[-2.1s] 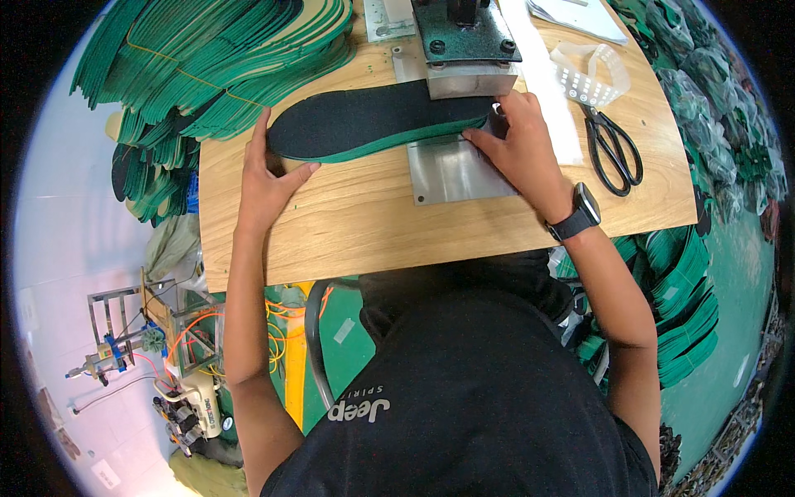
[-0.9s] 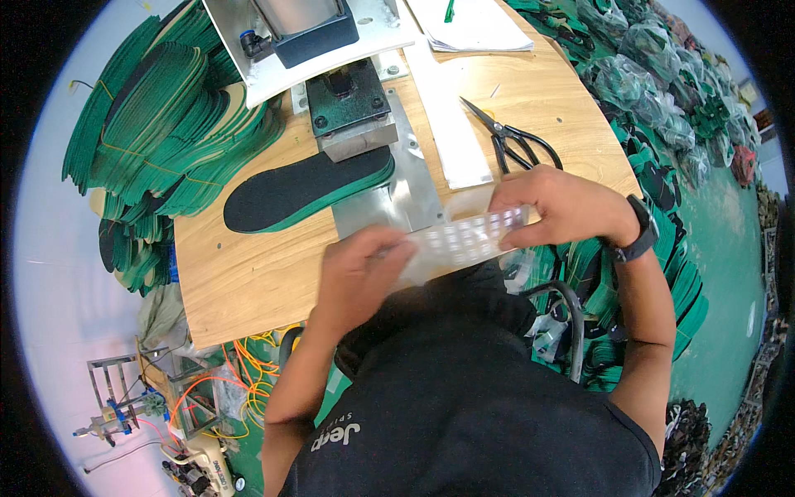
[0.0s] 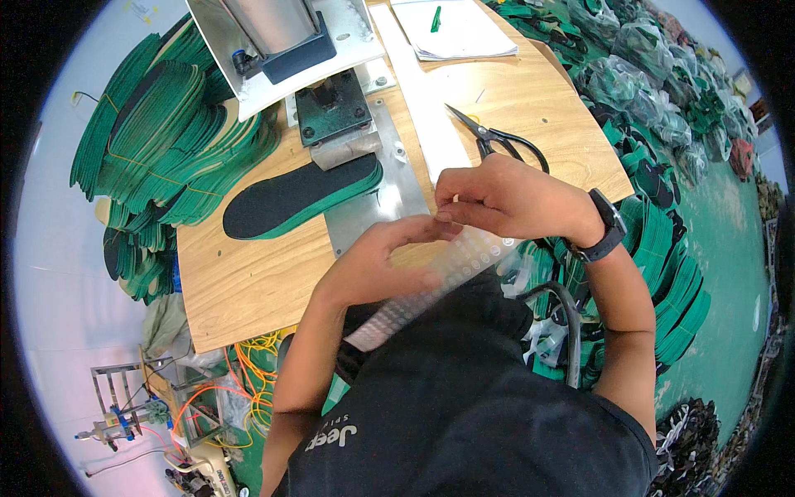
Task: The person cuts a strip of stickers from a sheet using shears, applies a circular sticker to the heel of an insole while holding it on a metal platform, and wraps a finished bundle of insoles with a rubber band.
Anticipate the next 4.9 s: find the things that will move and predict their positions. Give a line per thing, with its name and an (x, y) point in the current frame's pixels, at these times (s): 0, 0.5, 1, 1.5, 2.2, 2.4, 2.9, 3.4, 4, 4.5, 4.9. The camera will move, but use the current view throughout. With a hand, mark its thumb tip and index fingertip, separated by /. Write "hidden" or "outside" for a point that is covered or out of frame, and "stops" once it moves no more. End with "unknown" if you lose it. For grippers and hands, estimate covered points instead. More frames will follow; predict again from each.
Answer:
translucent sticker strip: (445, 276) (469, 263) (450, 248) (400, 247) (412, 260) (422, 262) (432, 265) (423, 293) (354, 317) (406, 302) (380, 319)
black shears: (497, 139) (497, 139) (497, 139) (562, 177) (466, 295) (471, 298) (479, 301) (534, 242) (533, 131) stops
left hand: (443, 270)/(448, 238) (433, 266)/(438, 254) (431, 254)/(437, 253) (387, 237)/(393, 239) (408, 245)/(413, 244) (416, 246)/(420, 248) (431, 253)/(427, 253) (428, 277)/(423, 274) (349, 308)/(348, 303) (423, 274)/(426, 258) (412, 285)/(410, 276)
right hand: (450, 210)/(455, 206) (463, 203)/(470, 202) (508, 151)/(516, 131) (531, 197)/(557, 131) (479, 349)/(450, 282) (484, 348)/(453, 283) (494, 349)/(459, 286) (517, 260)/(520, 232) (576, 319)/(577, 329) (579, 305)/(564, 332) (546, 310)/(558, 285)

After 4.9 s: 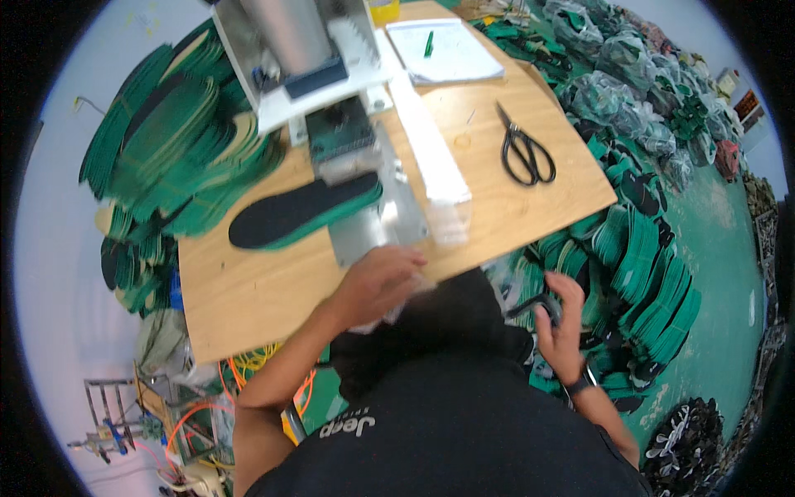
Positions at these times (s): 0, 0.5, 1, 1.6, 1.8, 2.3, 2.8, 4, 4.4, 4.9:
stack of black and green insoles: (304, 211) (304, 211) (304, 211) (304, 211) (304, 211) (304, 211) (322, 192) (320, 200) (314, 198) (308, 199)
translucent sticker strip: (383, 318) (393, 317) (391, 260) (370, 264) (368, 283) (345, 293) (380, 234) (379, 221) stops
left hand: (413, 285)/(411, 277) (385, 311)/(382, 307) (233, 233)/(235, 218) (256, 359)/(254, 362) (288, 374)/(291, 388) (333, 278)/(328, 265) (331, 211)/(318, 169) (331, 215)/(317, 171) (323, 209)/(315, 178) (281, 192)/(283, 192)
right hand: (541, 308)/(551, 283) (400, 353)/(397, 306) (387, 265)/(385, 266) (376, 279)/(375, 285) (371, 289)/(381, 297) (345, 300)/(346, 312) (384, 227)/(376, 243) (375, 189)/(367, 200) (381, 199)/(371, 209) (374, 199)/(368, 210)

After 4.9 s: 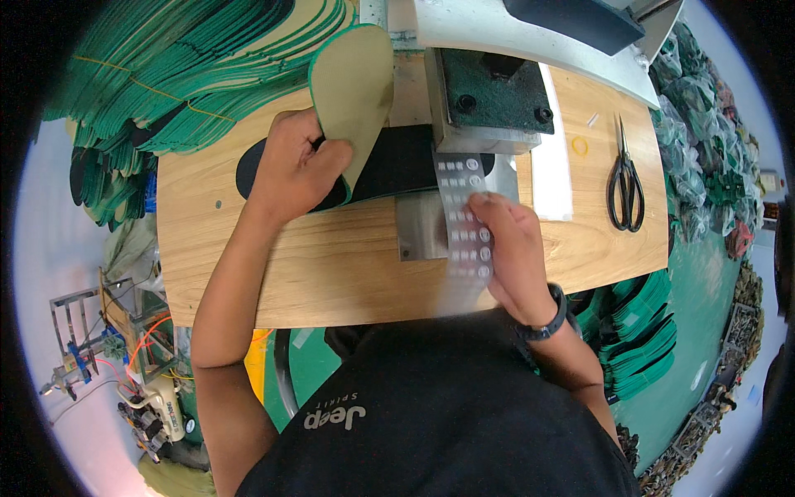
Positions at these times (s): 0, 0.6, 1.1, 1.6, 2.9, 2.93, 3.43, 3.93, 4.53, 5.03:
stack of black and green insoles: (373, 159) (386, 157) (381, 158) (365, 158) (365, 154) (364, 153) (370, 155) (381, 152) (355, 158) (379, 149)
translucent sticker strip: (467, 229) (462, 230) (464, 225) (465, 229) (464, 232) (463, 231) (459, 229) (452, 230) (457, 233) (453, 240)
left hand: (339, 143)/(341, 142) (368, 161)/(367, 142) (395, 189)/(390, 115) (341, 139)/(353, 127) (334, 132)/(351, 114) (335, 131)/(352, 114) (344, 141)/(359, 120) (395, 188)/(386, 115) (330, 137)/(352, 97) (380, 172)/(375, 106)
right hand: (477, 200)/(463, 212) (471, 182)/(456, 198) (478, 191)/(460, 204) (474, 178)/(466, 196) (478, 184)/(469, 202) (477, 184)/(468, 203) (469, 175)/(461, 200) (479, 193)/(467, 212) (470, 186)/(462, 209) (468, 180)/(461, 213)

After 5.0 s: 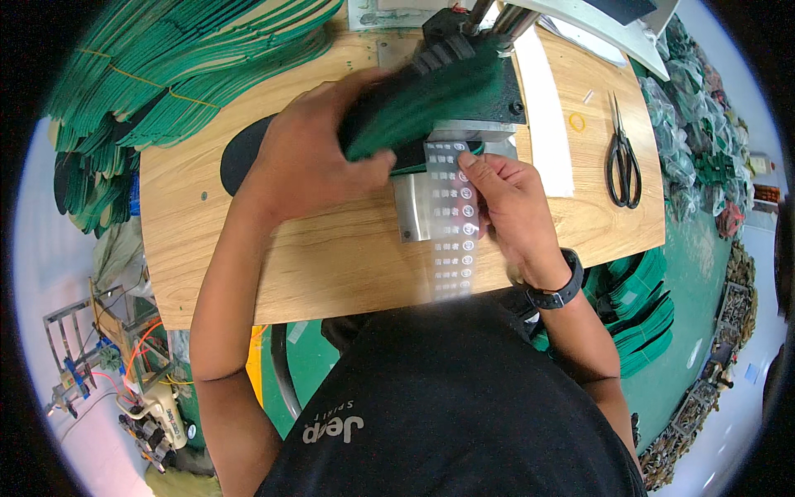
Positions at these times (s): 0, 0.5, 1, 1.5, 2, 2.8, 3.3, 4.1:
stack of black and green insoles: (370, 127) (368, 127) (356, 134) (370, 133) (374, 136) (369, 134) (340, 136) (338, 131)
translucent sticker strip: (452, 217) (488, 217) (455, 209) (451, 219) (451, 213) (450, 216) (454, 212) (470, 208)
left hand: (372, 149)/(364, 82) (368, 143)/(371, 86) (334, 127)/(351, 83) (382, 166)/(370, 69) (385, 172)/(376, 78) (385, 166)/(375, 80) (318, 127)/(336, 79) (313, 130)/(329, 77)
right hand: (465, 154)/(460, 189) (512, 167)/(493, 176) (462, 155)/(457, 188) (474, 157)/(467, 197) (464, 172)/(457, 201) (473, 174)/(461, 192) (474, 163)/(465, 184) (482, 170)/(466, 184)

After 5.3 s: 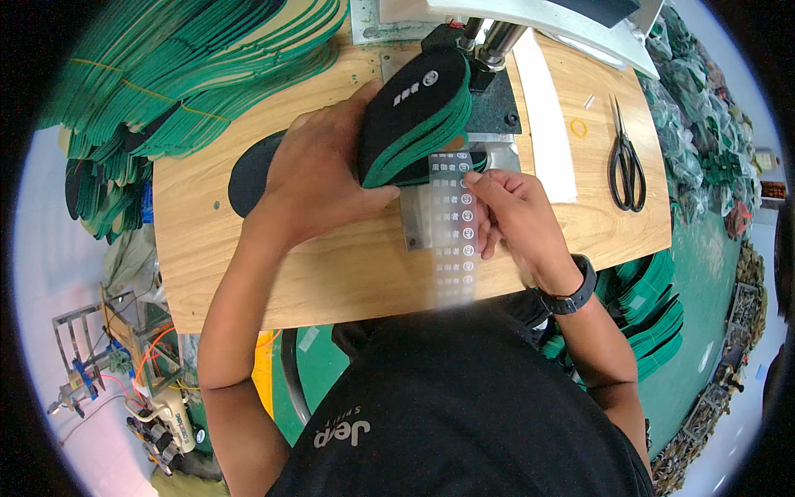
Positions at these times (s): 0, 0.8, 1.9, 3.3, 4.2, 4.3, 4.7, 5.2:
stack of black and green insoles: (379, 149) (338, 142) (346, 143) (379, 146) (334, 150) (336, 148) (367, 147) (373, 142)
translucent sticker strip: (452, 226) (462, 217) (461, 219) (456, 227) (456, 222) (456, 224) (456, 229) (485, 240)
left hand: (386, 183)/(375, 83) (314, 142)/(301, 95) (330, 151)/(314, 108) (372, 177)/(364, 89) (312, 139)/(301, 114) (319, 140)/(306, 114) (372, 173)/(349, 83) (372, 176)/(355, 84)
right hand: (469, 174)/(471, 207) (472, 174)/(475, 205) (469, 173)/(474, 203) (473, 185)/(471, 212) (468, 173)/(475, 204) (468, 172)/(474, 204) (471, 174)/(473, 207) (532, 176)/(523, 195)

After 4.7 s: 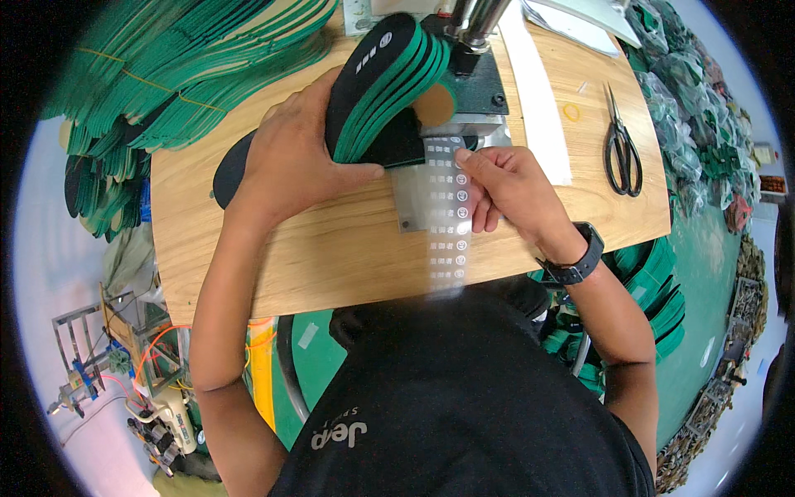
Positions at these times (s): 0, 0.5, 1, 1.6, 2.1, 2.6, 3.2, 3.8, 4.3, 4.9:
stack of black and green insoles: (358, 130) (364, 127) (360, 120) (321, 129) (318, 129) (346, 128) (353, 124) (310, 128) (304, 125) (337, 134)
translucent sticker strip: (448, 211) (479, 223) (484, 212) (456, 206) (457, 211) (454, 212) (451, 219) (449, 209) (450, 213) (502, 201)
left hand: (363, 156)/(339, 70) (364, 160)/(346, 71) (358, 150)/(352, 73) (303, 118)/(294, 106) (305, 118)/(288, 95) (353, 164)/(324, 71) (353, 160)/(329, 75) (295, 124)/(282, 95) (289, 127)/(275, 105) (324, 171)/(310, 84)
right hand: (462, 155)/(465, 188) (524, 157)/(515, 176) (510, 145)/(504, 169) (461, 151)/(470, 184) (461, 151)/(468, 185) (466, 157)/(470, 185) (464, 164)/(469, 187) (465, 162)/(468, 191) (463, 163)/(467, 190) (512, 125)/(511, 142)

